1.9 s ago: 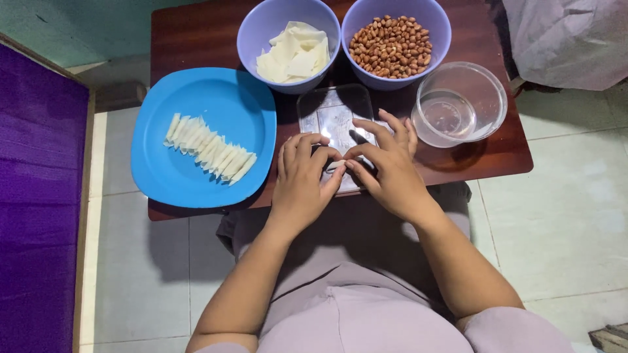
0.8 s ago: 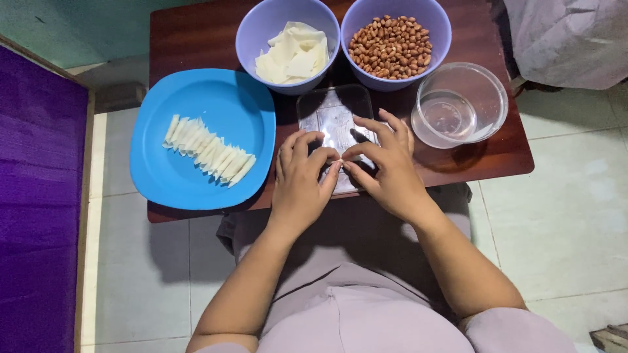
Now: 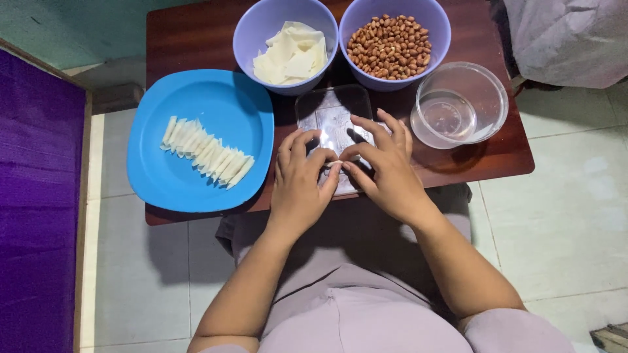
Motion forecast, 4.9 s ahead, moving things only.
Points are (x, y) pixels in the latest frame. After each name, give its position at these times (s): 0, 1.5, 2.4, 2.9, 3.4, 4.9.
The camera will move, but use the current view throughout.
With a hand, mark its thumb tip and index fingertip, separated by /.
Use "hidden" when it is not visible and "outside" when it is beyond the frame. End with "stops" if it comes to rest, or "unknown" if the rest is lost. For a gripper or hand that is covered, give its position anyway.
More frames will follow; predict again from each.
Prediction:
right hand: (344, 167)/(345, 162) (345, 164)/(345, 159) (348, 164)/(345, 158) (345, 168)/(343, 160) (416, 118)/(435, 120) (352, 169)/(352, 163)

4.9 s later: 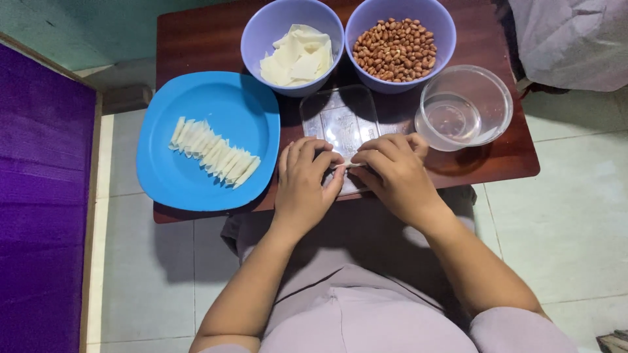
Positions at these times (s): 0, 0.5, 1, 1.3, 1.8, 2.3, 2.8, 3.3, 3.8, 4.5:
small white pastry wrapper: (346, 165) (344, 164) (342, 161) (341, 160) (340, 158) (341, 158) (345, 159) (341, 159) (345, 163) (231, 177)
left hand: (342, 168)/(339, 164) (341, 167)/(337, 163) (342, 165)/(336, 163) (341, 164)/(336, 163) (340, 162)/(335, 158) (341, 162)/(335, 161) (342, 166)/(342, 158) (342, 162)/(336, 157) (346, 170)/(345, 157) (231, 185)/(227, 179)
right hand: (356, 169)/(356, 164) (349, 167)/(348, 161) (350, 161)/(350, 157) (353, 165)/(350, 159) (350, 161)/(349, 158) (346, 162)/(348, 157) (348, 160)/(350, 161) (347, 164)/(344, 156) (350, 165)/(346, 159) (233, 179)/(234, 172)

